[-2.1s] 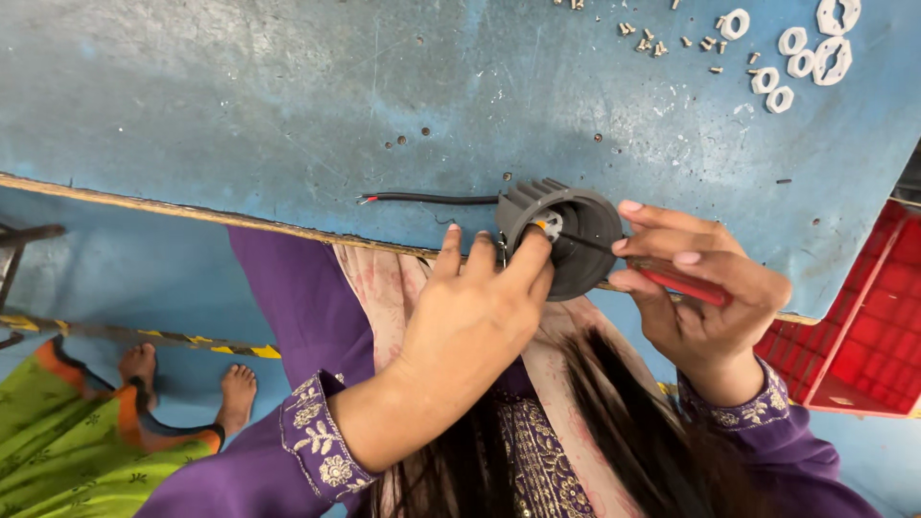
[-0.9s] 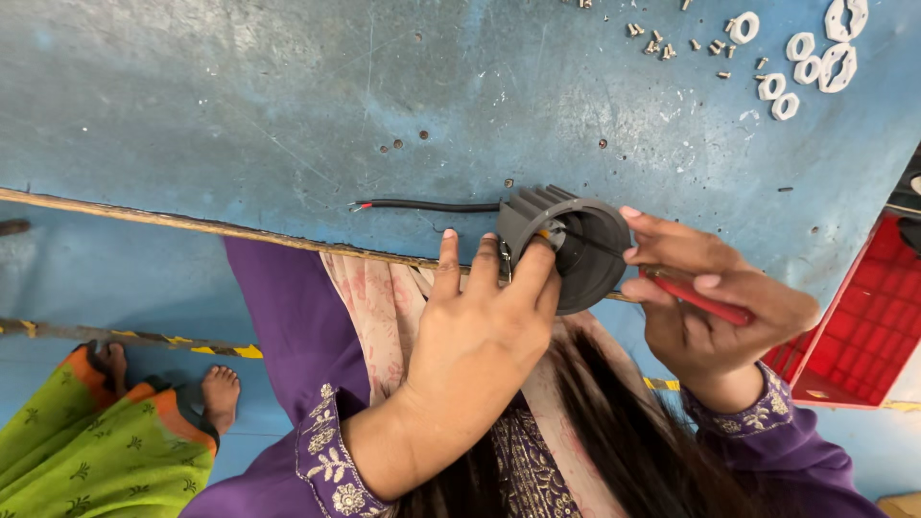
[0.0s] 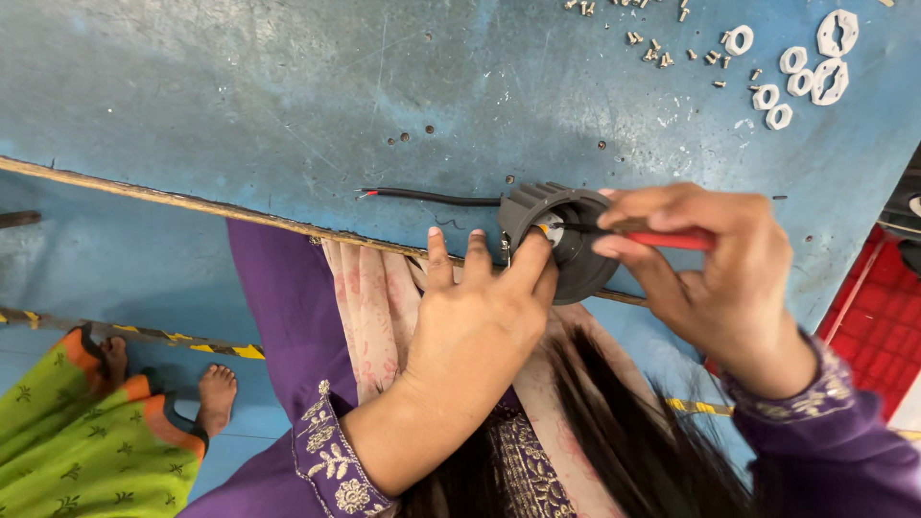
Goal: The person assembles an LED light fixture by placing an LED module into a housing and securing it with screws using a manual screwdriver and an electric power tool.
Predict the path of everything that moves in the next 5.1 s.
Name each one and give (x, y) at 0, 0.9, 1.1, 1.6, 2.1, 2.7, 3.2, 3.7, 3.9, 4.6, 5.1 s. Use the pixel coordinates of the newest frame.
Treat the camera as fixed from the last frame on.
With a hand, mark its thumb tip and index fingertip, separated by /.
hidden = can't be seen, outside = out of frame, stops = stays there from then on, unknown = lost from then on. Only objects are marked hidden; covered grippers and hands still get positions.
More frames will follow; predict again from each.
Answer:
gray light housing with LED module and cable: (561, 240) (564, 239) (561, 240) (560, 239) (561, 238) (557, 238) (557, 237) (557, 236) (556, 237) (565, 239) (582, 246)
red-handled screwdriver: (640, 236) (656, 257) (655, 256) (652, 245) (656, 236) (654, 242) (651, 243) (651, 228) (645, 211) (697, 249) (752, 252)
left hand: (527, 293)/(529, 260) (524, 288)/(524, 257) (521, 291)/(522, 257) (520, 287)/(518, 257) (522, 285)/(523, 250) (517, 285)/(517, 258) (518, 284)/(519, 254) (519, 285)/(515, 256) (520, 282)/(516, 253) (525, 287)/(525, 263) (536, 296)/(548, 248)
right hand: (602, 239)/(679, 203) (622, 248)/(711, 246) (626, 244)/(711, 245) (621, 239)/(707, 237) (631, 222)/(710, 227) (624, 239)/(708, 234) (617, 240)/(703, 238) (629, 210)/(707, 205) (623, 199)/(703, 194) (668, 235)/(763, 234) (740, 233)/(826, 258)

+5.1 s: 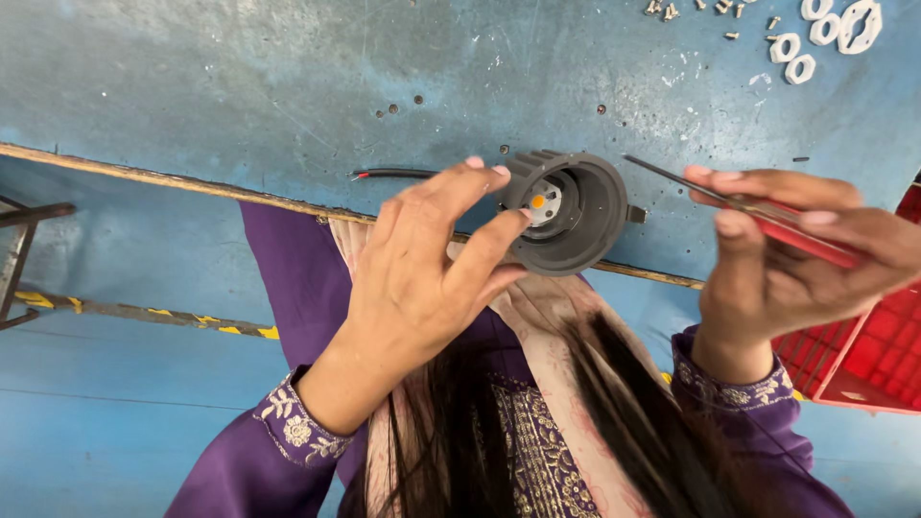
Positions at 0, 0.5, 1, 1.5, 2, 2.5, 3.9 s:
red-handled screwdriver: (748, 213) (726, 229) (806, 286) (652, 233) (641, 214) (610, 198) (622, 216)
left hand: (518, 268)/(523, 213) (533, 212)/(558, 175) (533, 256)/(540, 213) (516, 240)/(520, 219) (511, 238)/(505, 239) (512, 233)/(506, 225) (520, 240)/(511, 228)
right hand: (736, 193)/(832, 214) (693, 214)/(779, 227) (772, 286)/(892, 291) (620, 238)/(715, 219) (611, 200)/(695, 195) (580, 184)/(630, 166) (596, 199)/(660, 183)

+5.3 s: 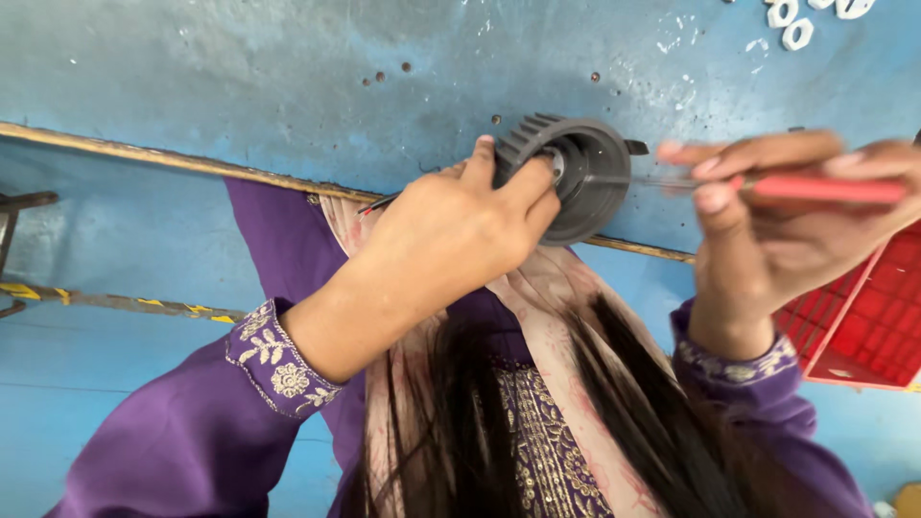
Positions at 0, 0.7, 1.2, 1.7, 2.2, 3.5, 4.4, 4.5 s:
gray light housing with LED module and cable: (570, 178) (586, 170) (579, 176) (559, 186) (557, 175) (481, 168) (490, 162) (494, 160)
red-handled screwdriver: (748, 187) (766, 223) (734, 116) (676, 82) (676, 82) (587, 190) (526, 190) (538, 188)
left hand: (517, 206)/(523, 188) (510, 212)/(521, 196) (532, 196)/(536, 184) (513, 195)/(511, 183) (515, 256)/(514, 138) (475, 248)/(429, 158) (504, 211)/(438, 104) (504, 210)/(439, 108)
right hand: (719, 165)/(838, 148) (732, 207)/(851, 206) (769, 106)/(800, 88) (629, 222)/(716, 128) (554, 236)/(638, 126) (597, 200)/(645, 154) (518, 192)/(546, 177) (521, 188)/(553, 176)

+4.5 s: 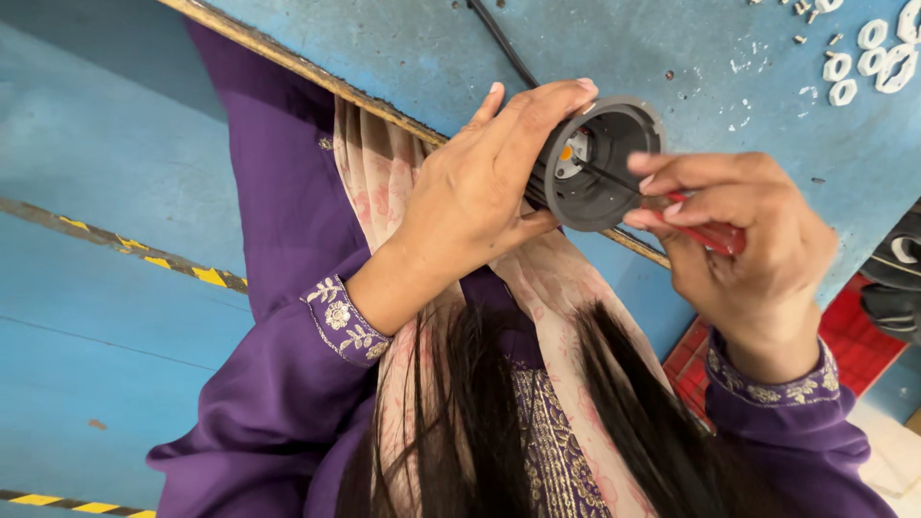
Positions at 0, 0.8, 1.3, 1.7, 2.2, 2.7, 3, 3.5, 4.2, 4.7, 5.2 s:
gray light housing with LED module and cable: (596, 164) (594, 166) (592, 172) (591, 173) (594, 178) (600, 185) (602, 180) (601, 181) (586, 178) (601, 183) (602, 192)
red-handled screwdriver: (662, 204) (649, 229) (679, 193) (681, 164) (666, 229) (705, 212) (686, 208) (684, 207) (670, 205) (779, 168) (723, 105)
left hand: (581, 217)/(574, 94) (572, 212)/(568, 98) (567, 224)/(574, 99) (578, 226)/(580, 97) (575, 229)/(578, 99) (568, 228)/(582, 122) (549, 193)/(552, 176) (528, 193)/(560, 177) (523, 216)/(548, 191) (538, 216)/(557, 194) (540, 224)/(557, 207)
right hand: (623, 200)/(683, 196) (631, 222)/(681, 243) (651, 193)/(721, 165) (671, 169)/(712, 146) (649, 224)/(694, 247) (680, 212)/(748, 197) (657, 204)/(720, 196) (657, 200)/(731, 188) (649, 201)/(715, 184) (770, 159)/(835, 165) (815, 280)/(896, 238)

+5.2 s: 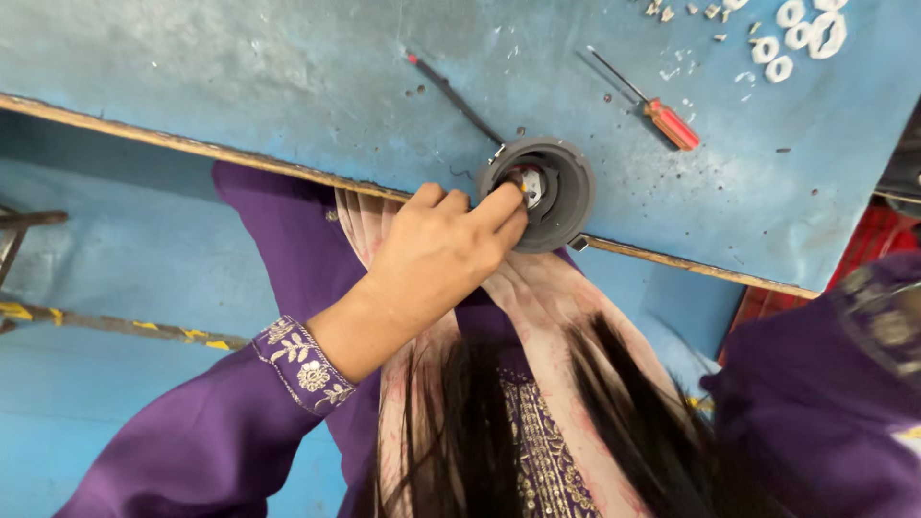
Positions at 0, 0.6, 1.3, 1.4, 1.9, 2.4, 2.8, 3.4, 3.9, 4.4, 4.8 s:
green electric screwdriver: hidden (835, 149) (725, 207) (720, 204) (701, 195) (711, 193) (702, 191) (671, 178) (668, 165) (659, 163) (659, 185)
left hand: (492, 234)/(505, 215) (488, 232)/(495, 227) (498, 223)/(497, 222) (497, 222)/(495, 224) (495, 224)/(494, 223) (491, 220)/(492, 221) (492, 219)/(490, 221) (493, 222)/(491, 221) (493, 222)/(494, 216) (492, 218)/(495, 215) (496, 215)/(494, 213)
right hand: (721, 235)/(786, 181) (887, 319)/(869, 163) (915, 359)/(842, 153) (908, 361)/(835, 156) (894, 351)/(803, 137) outside/(801, 157) (915, 366)/(785, 152) (880, 317)/(738, 127) (889, 308)/(706, 94) (843, 311)/(730, 52) (830, 343)/(755, 77)

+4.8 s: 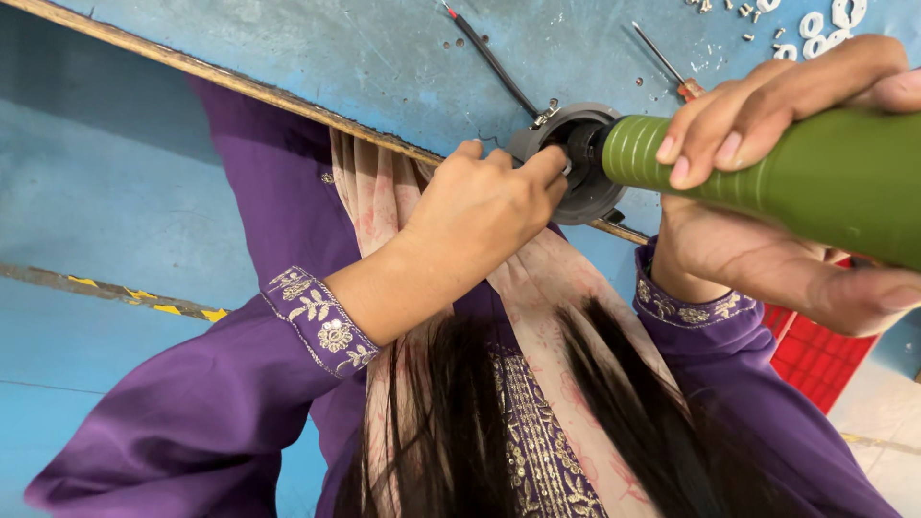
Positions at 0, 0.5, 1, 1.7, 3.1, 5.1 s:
gray light housing with LED module and cable: (573, 163) (570, 169) (591, 181) (593, 179) (587, 185) (614, 173)
green electric screwdriver: (763, 167) (777, 169) (808, 224) (792, 207) (764, 211) (880, 197)
left hand: (535, 193)/(530, 192) (531, 199)/(546, 181) (556, 226)/(559, 129) (560, 231)/(578, 114) (553, 223)/(576, 117) (595, 217)/(614, 121)
right hand: outside/(897, 63) (917, 308)/(831, 128) outside/(915, 282) outside/(864, 206) outside/(854, 198) outside

